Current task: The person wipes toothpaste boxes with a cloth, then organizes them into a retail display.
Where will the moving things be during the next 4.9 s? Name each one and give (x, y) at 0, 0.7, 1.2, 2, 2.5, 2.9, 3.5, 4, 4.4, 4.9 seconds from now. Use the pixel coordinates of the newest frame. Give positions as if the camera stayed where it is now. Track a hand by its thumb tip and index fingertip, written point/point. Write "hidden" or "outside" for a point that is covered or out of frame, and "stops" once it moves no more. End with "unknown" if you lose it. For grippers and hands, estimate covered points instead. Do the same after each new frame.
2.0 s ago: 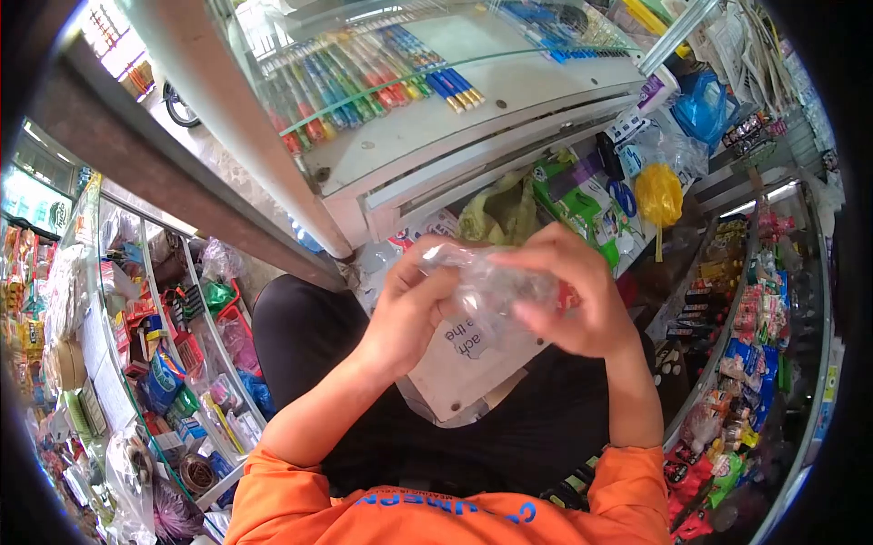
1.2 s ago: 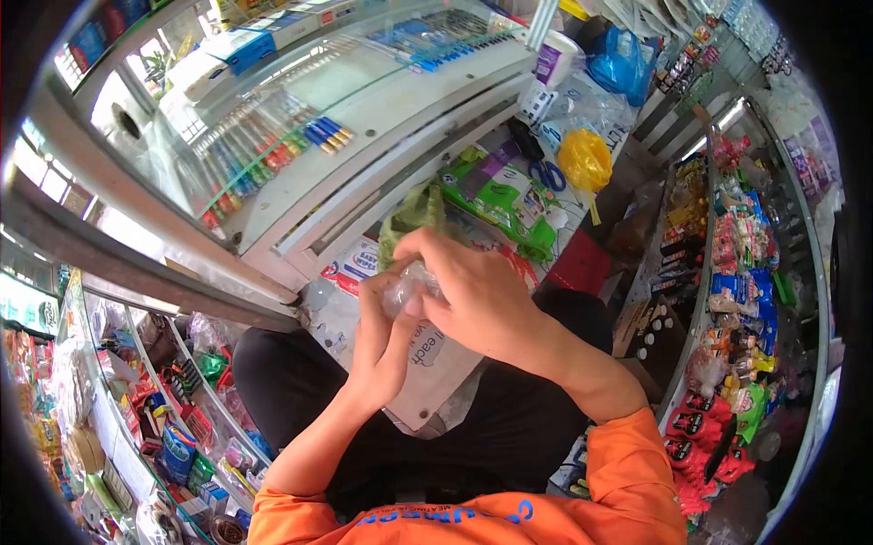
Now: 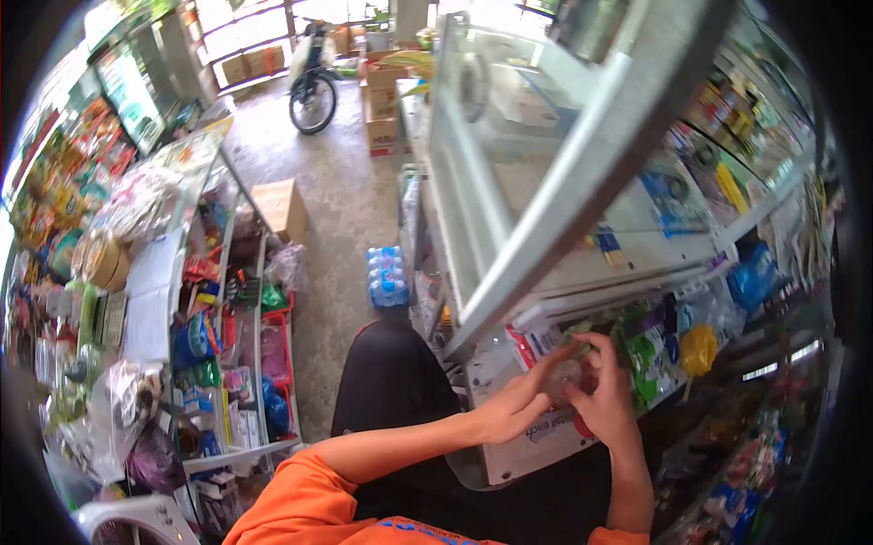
crumpled clear plastic wrap: (567, 377) (582, 395) (587, 404) (574, 384) (578, 381) (573, 410) (582, 400) hidden hidden hidden
red paper envelope: (584, 424) (584, 424) (584, 424) (584, 424) (584, 424) (584, 424) (584, 424) (584, 424) (584, 424) (595, 398)
left hand: (542, 399)/(565, 346) (571, 373)/(574, 379) (571, 387)/(576, 383) (585, 392)/(589, 355) (571, 358)/(588, 367) (584, 392)/(582, 410) (566, 365)/(593, 376) (532, 341)/(547, 355) (576, 381)/(537, 413) (575, 397)/(545, 414)
right hand: (564, 385)/(582, 337) (579, 420)/(602, 371) (584, 420)/(610, 376) (588, 392)/(580, 378) (579, 402)/(590, 376) (580, 438)/(610, 370) (585, 424)/(599, 384) (558, 418)/(562, 392) (693, 371)/(697, 355) (617, 413)/(624, 417)

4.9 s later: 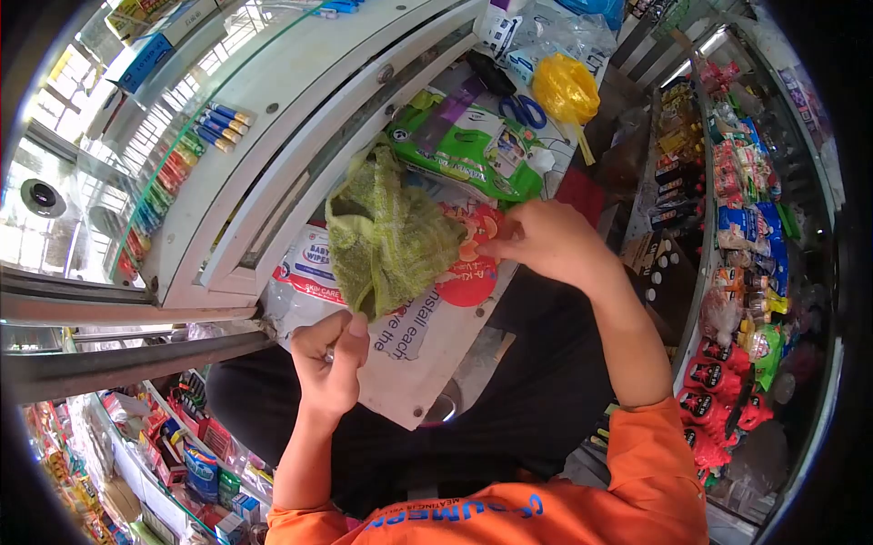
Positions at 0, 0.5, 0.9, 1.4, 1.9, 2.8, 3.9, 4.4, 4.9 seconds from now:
crumpled clear plastic wrap: hidden (360, 368) (378, 366) (392, 358) hidden hidden hidden hidden hidden
red paper envelope: (476, 234) (483, 242) (479, 246) (423, 293) (411, 327) (490, 255) (489, 264) (491, 265) (488, 258)
left hand: (360, 320)/(352, 360) (399, 347)/(381, 370) (415, 346)/(394, 367) (361, 294)/(448, 312) (367, 337)/(439, 292) (432, 323)/(453, 306) (453, 303)/(450, 348) (461, 305)/(462, 332) (449, 302)/(458, 307)
right hand: (487, 256)/(510, 246) (507, 236)/(532, 227) (506, 257)/(528, 245) (473, 339)/(471, 340) (442, 392)/(434, 302) (487, 319)/(514, 197) (522, 276)/(516, 239) (524, 280)/(519, 248) (494, 305)/(481, 278)

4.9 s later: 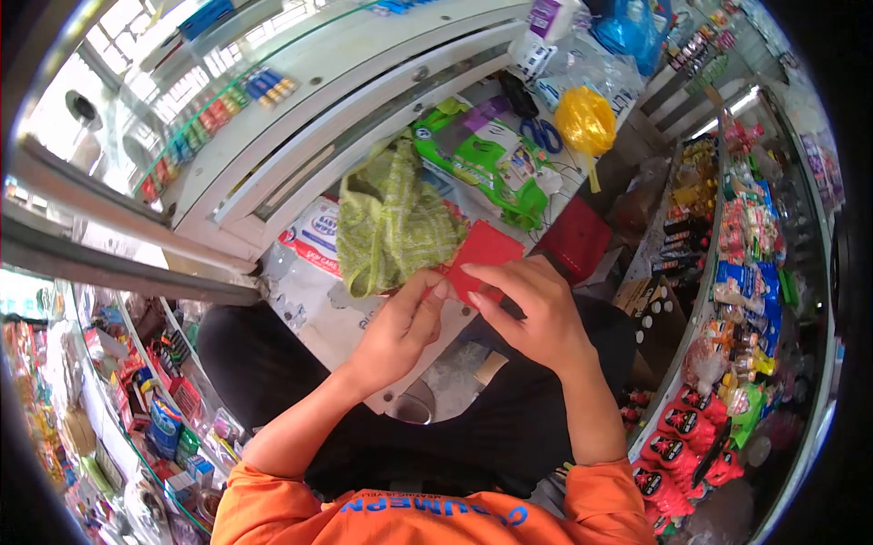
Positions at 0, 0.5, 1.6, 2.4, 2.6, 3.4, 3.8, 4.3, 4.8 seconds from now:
crumpled clear plastic wrap: hidden hidden (318, 300) (293, 293) (296, 285) (277, 278) (277, 267) stops
left hand: (438, 288)/(446, 297) (390, 317)/(389, 272) (321, 334)/(293, 275) (309, 365)/(264, 302) (319, 367)/(279, 303) (309, 347)/(265, 293) (297, 357)/(268, 312) outside/(397, 530) (403, 426)/(396, 377)
right hand: (480, 299)/(472, 270) (406, 304)/(389, 275) (331, 323)/(308, 291) (314, 321)/(301, 286) (318, 318)/(304, 284) (289, 293)/(265, 255) (303, 311)/(278, 277) (330, 332)/(311, 310) (374, 256)/(372, 229)

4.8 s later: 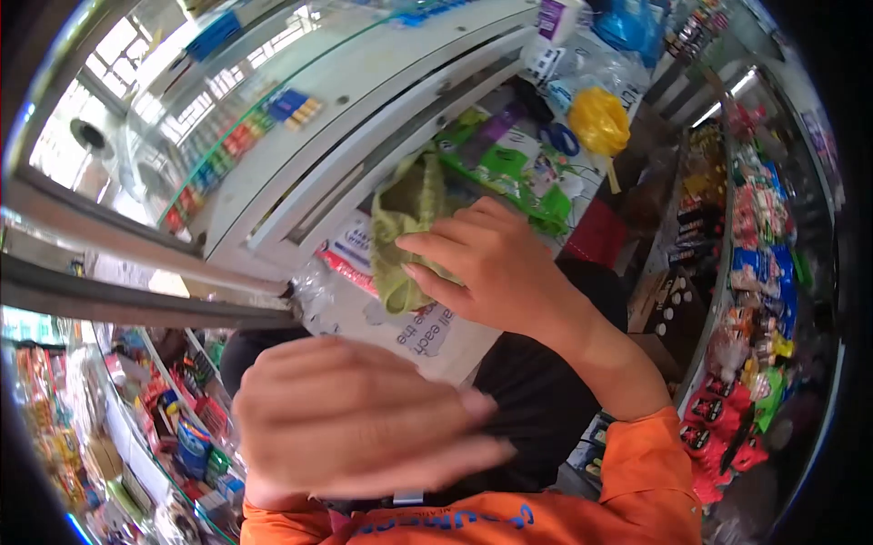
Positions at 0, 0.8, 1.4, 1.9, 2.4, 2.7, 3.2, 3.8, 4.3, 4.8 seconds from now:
green patterned cloth: (411, 225) (411, 225) (411, 225) (424, 232) (404, 278) (426, 284) (448, 296) (467, 302) (450, 295) (425, 294)
left hand: (470, 440)/(467, 396) (427, 262)/(425, 238) (457, 268)/(453, 237) (410, 283)/(395, 233) (349, 327)/(338, 268) (366, 331)/(342, 276) (406, 334)/(380, 267) (448, 337)/(429, 265) (435, 324)/(417, 257) (395, 319)/(364, 246)
right hand: (417, 275)/(414, 249) (578, 239)/(570, 214) (600, 254)/(590, 239) (493, 275)/(483, 221) (384, 299)/(338, 248) (411, 293)/(390, 250) (453, 302)/(426, 261) (474, 309)/(465, 277) (467, 302)/(450, 268) (436, 298)/(415, 266)

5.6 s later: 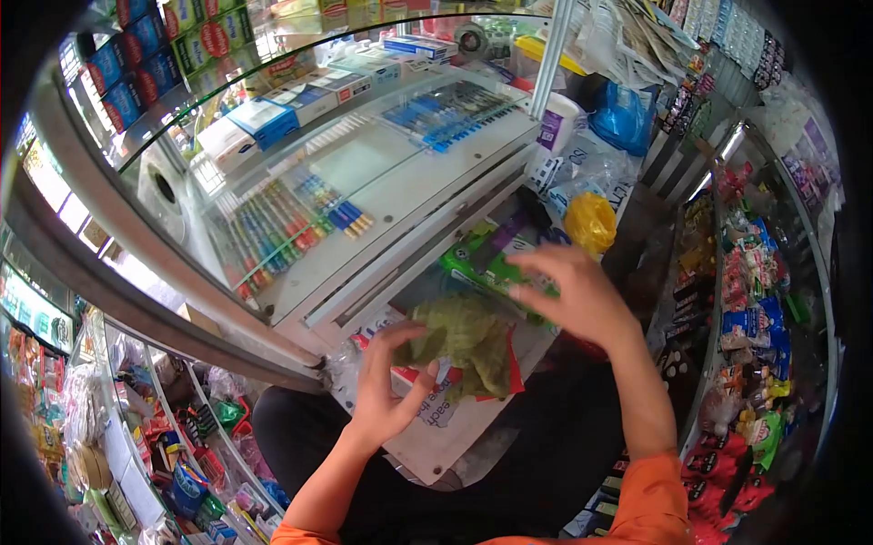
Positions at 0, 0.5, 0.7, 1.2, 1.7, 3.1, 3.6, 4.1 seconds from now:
green patterned cloth: (461, 343) (461, 337) (460, 341) (449, 350) (565, 211) (426, 355) (465, 291) (447, 300)
left hand: (431, 368)/(418, 331) (436, 355)/(428, 317) (421, 361)/(425, 320) (397, 357)/(408, 322) (389, 339)/(404, 326) (426, 360)/(427, 329) (452, 371)/(452, 337) (433, 359)/(441, 345)
right hand: (519, 291)/(517, 258) (540, 234)/(538, 216) (521, 246)/(516, 226) (483, 338)/(462, 295) (597, 199)/(582, 188) (453, 379)/(433, 303) (494, 302)/(480, 243) (577, 210)/(573, 196)

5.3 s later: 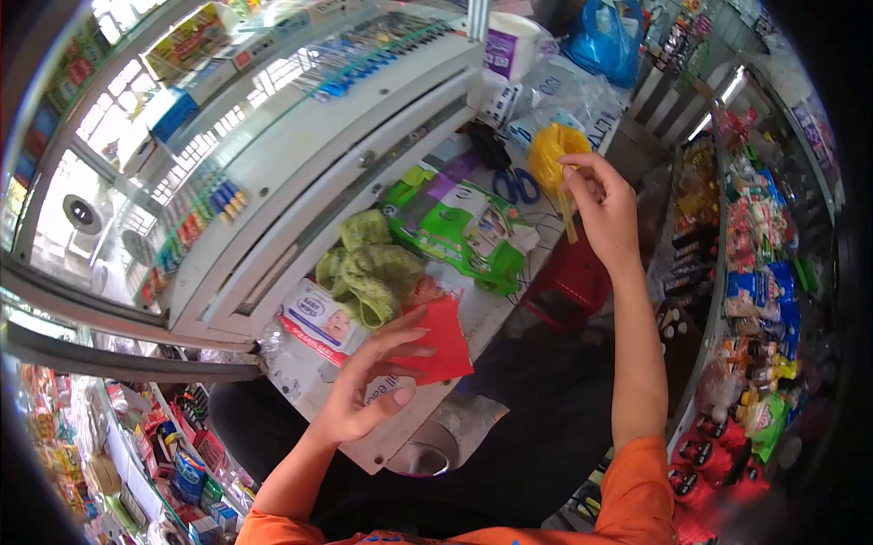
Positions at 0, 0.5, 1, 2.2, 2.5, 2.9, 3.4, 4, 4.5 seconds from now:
left hand: (409, 391)/(418, 330) (340, 415)/(354, 344) (280, 420)/(296, 358) (273, 447)/(293, 378) (178, 442)/(144, 351) unknown
right hand: (567, 171)/(565, 164) (339, 74)/(343, 1) unknown

